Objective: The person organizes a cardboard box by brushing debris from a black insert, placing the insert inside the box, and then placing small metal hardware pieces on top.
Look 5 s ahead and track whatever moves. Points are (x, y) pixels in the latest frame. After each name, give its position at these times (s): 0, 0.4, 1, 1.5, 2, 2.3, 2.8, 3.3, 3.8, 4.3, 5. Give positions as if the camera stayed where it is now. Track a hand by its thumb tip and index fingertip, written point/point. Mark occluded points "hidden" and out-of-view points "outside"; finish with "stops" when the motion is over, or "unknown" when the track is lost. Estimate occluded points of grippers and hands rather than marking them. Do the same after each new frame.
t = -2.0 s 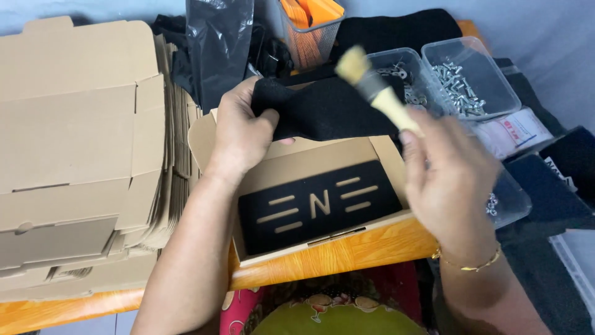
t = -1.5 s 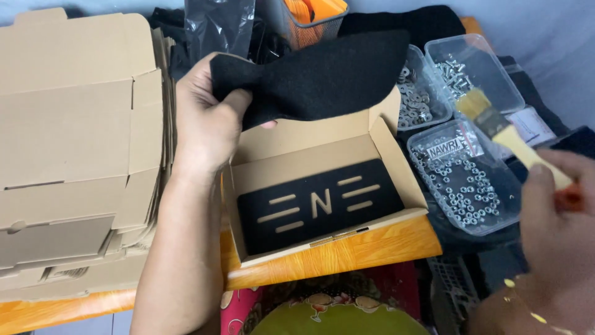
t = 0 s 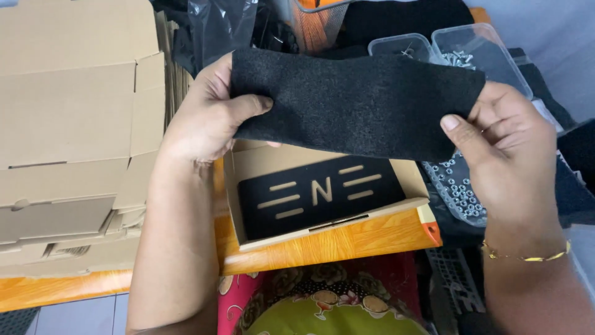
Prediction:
black felt insert: (353, 104) (320, 175) (319, 190) (320, 188) (322, 189) (322, 189) (320, 191) (315, 192) (316, 186) (320, 187) (331, 190)
left hand: (268, 108)/(268, 79) (229, 185)/(254, 132) (263, 185)/(264, 176) (311, 201)/(317, 170) (306, 210)/(308, 183) (309, 221)/(306, 188) (305, 224)/(300, 183) (258, 222)/(261, 203) (330, 224)/(317, 208) (313, 245)/(292, 231) (328, 248)/(322, 166)
right hand: (444, 119)/(456, 117) (391, 162)/(374, 115) (384, 170)/(371, 163) (367, 172)/(356, 165) (363, 188)/(344, 159) (364, 194)/(346, 159) (364, 198)/(351, 159) (364, 198)/(350, 158) (362, 199)/(351, 161) (360, 196)/(359, 168) (343, 183)/(345, 169)

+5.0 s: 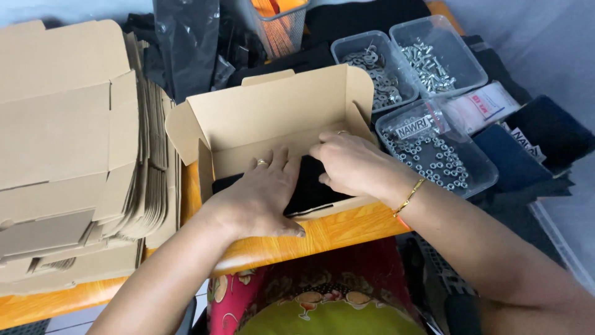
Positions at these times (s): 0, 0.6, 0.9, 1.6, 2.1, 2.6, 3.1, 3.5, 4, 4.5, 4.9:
left hand: (302, 239)/(293, 162) (295, 232)/(298, 167) (303, 212)/(309, 142) (299, 104)/(295, 117) (297, 140)/(310, 121) (297, 142)/(308, 126) (298, 143)/(309, 127) (307, 149)/(311, 124) (307, 149)/(311, 124) (303, 120)/(310, 111) (302, 117)/(311, 111)
right hand: (318, 177)/(320, 164) (325, 176)/(333, 177) (328, 176)/(327, 174) (424, 94)/(422, 102) (389, 92)/(385, 87) (391, 94)/(393, 88) (391, 87)/(389, 84) (446, 50)/(427, 29) (433, 64)/(430, 68) (446, 31)/(439, 27) (306, 111)/(300, 98)

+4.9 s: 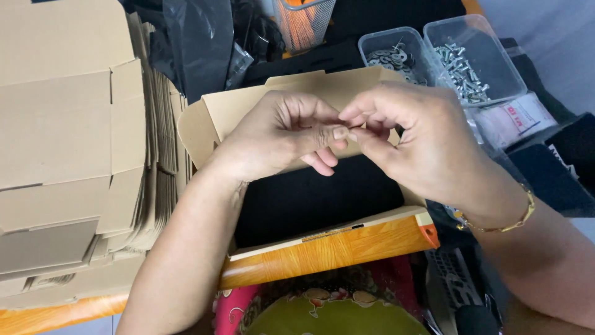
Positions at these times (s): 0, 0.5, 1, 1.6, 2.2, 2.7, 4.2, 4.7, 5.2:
small silver bolt: (348, 128) (339, 114) (340, 115) (343, 117) (352, 132) (351, 128) (348, 141) (339, 134) (338, 123)
flat metal washer: hidden hidden hidden (433, 59) (361, 131) (358, 128) (349, 141) (339, 135) (338, 125)
left hand: (341, 139)/(349, 131) (328, 128)/(332, 111) (332, 125)/(333, 112) (337, 126)/(336, 115) (344, 139)/(349, 127) (346, 134)/(348, 126) (346, 139)/(355, 129) (337, 137)/(350, 127) (338, 129)/(344, 120)
right hand: (347, 133)/(344, 120) (437, 70)/(434, 70) (407, 105)/(419, 107) (438, 63)/(428, 60) (363, 131)/(359, 120) (358, 132)/(363, 118) (349, 141)/(352, 140) (429, 163)/(427, 142) (448, 187)/(446, 173)

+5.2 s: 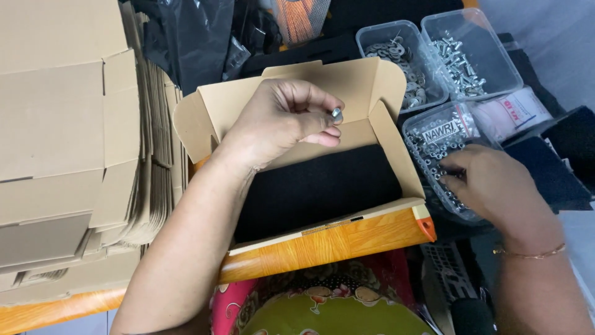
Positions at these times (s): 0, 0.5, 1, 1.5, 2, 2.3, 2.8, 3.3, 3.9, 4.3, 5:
small silver bolt: (336, 114) (340, 115) (350, 132) (347, 132) hidden hidden hidden hidden (355, 140) (353, 144) (353, 145)
flat metal washer: (336, 116) (338, 117) (348, 134) hidden hidden hidden hidden hidden hidden hidden hidden
small silver hex nut: hidden hidden (382, 141) (349, 132) hidden hidden hidden hidden (359, 140) (356, 143) (355, 145)
left hand: (336, 120)/(341, 111) (341, 129)/(343, 117) (341, 146)/(357, 131) (353, 139)/(354, 137) (347, 141)/(356, 141) (348, 144)/(356, 145) (355, 142)/(355, 140) (353, 144)/(359, 145) (357, 147)/(358, 146) (349, 147)/(356, 151) (359, 154)/(356, 159)
right hand: (444, 181)/(442, 166) (451, 169)/(447, 160) (380, 143)/(385, 128) (354, 133)/(350, 122) (350, 136)/(344, 130) (353, 138)/(347, 130) (348, 139)/(358, 135) (359, 140)/(351, 131) (355, 153)/(360, 135) (352, 157)/(359, 144) (353, 158)/(370, 162)

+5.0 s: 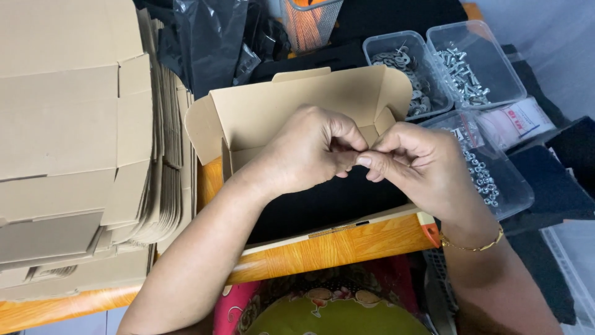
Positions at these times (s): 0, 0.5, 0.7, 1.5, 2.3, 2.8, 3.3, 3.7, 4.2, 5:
small silver bolt: (362, 151) (362, 152) hidden hidden (361, 150) (360, 152) (353, 143) (347, 135) (340, 124) (326, 105)
flat metal washer: hidden hidden hidden hidden hidden (359, 153) (352, 143) (347, 135) (340, 124) (327, 106)
small silver hex nut: (364, 151) (364, 152) hidden hidden (365, 149) (363, 153) (356, 142) (350, 134) (344, 123) (330, 104)
left hand: (367, 159)/(364, 164) (361, 158)/(366, 160) (358, 162)/(364, 161) (362, 164)/(363, 161) (358, 160)/(363, 156) (361, 159)/(367, 156) (359, 158)/(363, 156) (353, 149)/(356, 147) (351, 141)/(345, 131) (335, 125)/(322, 115)
right hand: (361, 163)/(378, 168) (369, 157)/(364, 144) (363, 157)/(372, 156) (364, 153)/(379, 160) (365, 156)/(370, 148) (369, 155)/(372, 152) (362, 148)/(374, 156) (349, 135)/(365, 144) (338, 133)/(349, 126) (315, 103)/(315, 120)

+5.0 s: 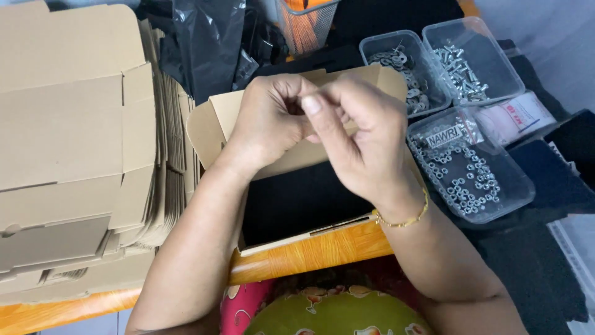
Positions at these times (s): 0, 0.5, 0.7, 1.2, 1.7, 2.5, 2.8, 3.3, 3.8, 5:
small silver bolt: (325, 103) (317, 93) (319, 99) (329, 88) (328, 92) (331, 95) (331, 90) (329, 91) (324, 94) (323, 104)
flat metal washer: (325, 104) (317, 94) (318, 99) (329, 88) (327, 92) (331, 95) (331, 90) (328, 92) (323, 94) hidden
small silver hex nut: (328, 102) (320, 91) (322, 99) (334, 87) (330, 91) (335, 94) (335, 90) (331, 92) (326, 94) hidden
left hand: (334, 122)/(321, 112) (324, 103)/(322, 95) (325, 110)/(325, 104) (318, 90)/(327, 83) (326, 88)/(327, 86) (324, 92)/(331, 79) (323, 92)/(329, 85) (326, 91)/(328, 97) (320, 96)/(323, 102) (322, 102)/(321, 105)
right hand: (311, 100)/(312, 117) (331, 87)/(339, 85) (324, 105)/(321, 93) (340, 83)/(334, 78) (329, 90)/(331, 81) (334, 95)/(340, 83) (333, 94)/(340, 78) (328, 90)/(332, 76) (325, 96)/(327, 84) (321, 103)/(323, 93)

